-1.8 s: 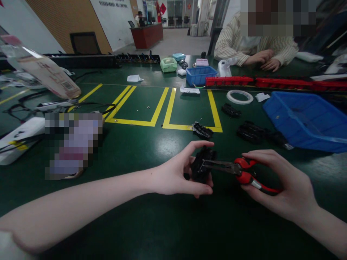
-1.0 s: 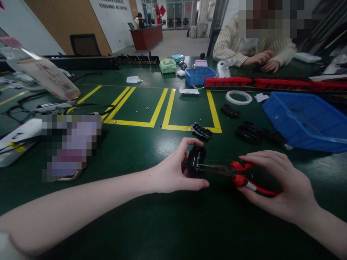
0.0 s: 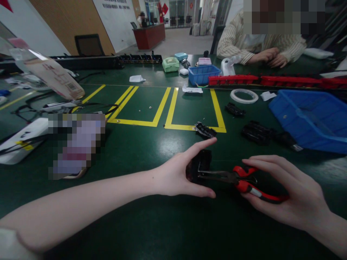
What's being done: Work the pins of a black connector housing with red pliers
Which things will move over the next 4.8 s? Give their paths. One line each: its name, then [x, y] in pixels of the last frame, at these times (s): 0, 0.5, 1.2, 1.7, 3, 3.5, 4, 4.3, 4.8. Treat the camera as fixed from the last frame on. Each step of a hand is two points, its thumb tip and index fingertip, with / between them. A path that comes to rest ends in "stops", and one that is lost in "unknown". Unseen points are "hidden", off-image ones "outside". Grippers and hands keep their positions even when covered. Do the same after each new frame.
red-handled needle-nose pliers: [240, 179] [242, 180] [242, 179] [244, 179] [239, 181] [239, 187] stops
black connector housing: [200, 167] [199, 167] [198, 167] [198, 169] [199, 177] [199, 179] [199, 178] [199, 180] [199, 177]
left hand: [217, 199]/[215, 140] [218, 199]/[216, 152] [218, 196]/[216, 149] [218, 197]/[217, 151] [212, 200]/[214, 160] [215, 207]/[213, 162] [216, 205]/[212, 159] [217, 208]/[211, 164] [213, 200]/[214, 157]
right hand: [247, 186]/[244, 163] [247, 189]/[246, 165] [249, 187]/[246, 165] [252, 186]/[249, 164] [246, 187]/[238, 163] [244, 192]/[238, 168] [243, 191]/[237, 174] stops

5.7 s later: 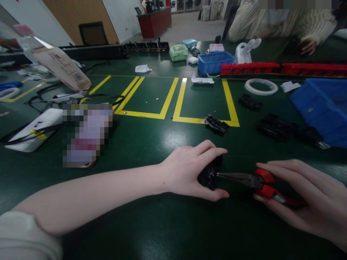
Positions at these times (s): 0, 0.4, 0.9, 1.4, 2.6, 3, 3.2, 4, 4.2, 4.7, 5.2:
red-handled needle-nose pliers: [260, 183] [255, 183] [255, 185] [254, 183] [256, 179] [258, 178] [255, 182] [255, 184] [255, 184] [252, 183] [255, 185]
black connector housing: [211, 173] [211, 174] [211, 174] [214, 171] [215, 164] [215, 165] [214, 173] [214, 176] stops
left hand: [228, 201]/[227, 151] [226, 199]/[229, 152] [229, 204]/[228, 153] [223, 193]/[231, 150] [218, 180]/[234, 140] [223, 184]/[228, 156] [219, 188]/[228, 168] [225, 203]/[228, 176] [224, 204]/[230, 178] [223, 196]/[227, 173] [223, 199]/[226, 175]

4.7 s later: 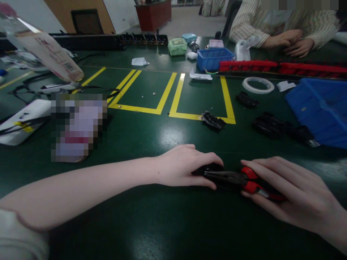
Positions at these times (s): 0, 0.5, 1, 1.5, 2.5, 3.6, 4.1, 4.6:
right hand: [250, 187]/[243, 164] [252, 186]/[245, 165] [253, 187]/[247, 162] [254, 188]/[248, 164] [249, 180]/[244, 164] [265, 181]/[257, 163] [254, 191]/[252, 165] [252, 188]/[251, 166]

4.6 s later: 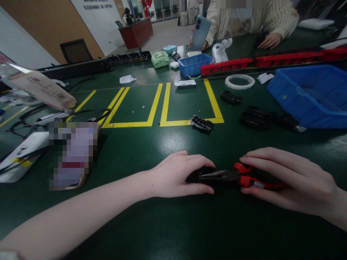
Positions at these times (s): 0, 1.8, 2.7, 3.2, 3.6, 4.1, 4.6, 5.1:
red-handled needle-nose pliers: [240, 176] [233, 171] [228, 169] [229, 168] [230, 167] [236, 174] [262, 171] [262, 183]
black connector housing: [202, 176] [205, 175] [205, 175] [187, 173] [190, 174] [198, 179] [215, 178] [218, 180]
right hand: [248, 185]/[242, 163] [241, 187]/[236, 165] [234, 187]/[227, 161] [242, 189]/[227, 151] [245, 179]/[235, 153] [247, 182]/[241, 157] [272, 185]/[268, 157] [274, 196]/[265, 170]

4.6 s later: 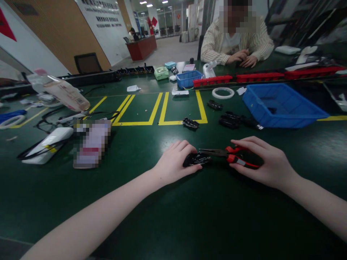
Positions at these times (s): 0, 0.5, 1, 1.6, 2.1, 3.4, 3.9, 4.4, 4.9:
red-handled needle-nose pliers: [228, 154] [227, 162] [228, 167] stops
black connector housing: [196, 160] [199, 162] [200, 163] stops
left hand: [200, 167]/[196, 155] [202, 170]/[199, 157] [201, 170]/[199, 157] [201, 173]/[200, 159] [201, 174]/[201, 159] stops
right hand: [234, 164]/[231, 144] [235, 171]/[228, 153] [236, 174]/[229, 155] [238, 174]/[230, 155] [239, 175]/[230, 158] [241, 176]/[233, 159] stops

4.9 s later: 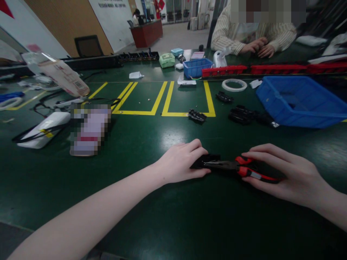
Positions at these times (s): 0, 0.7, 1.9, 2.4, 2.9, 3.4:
right hand: [248, 175]/[243, 157] [248, 178]/[243, 160] [248, 179]/[242, 161] [248, 178]/[242, 161] [247, 181]/[241, 164] [247, 181]/[242, 166]

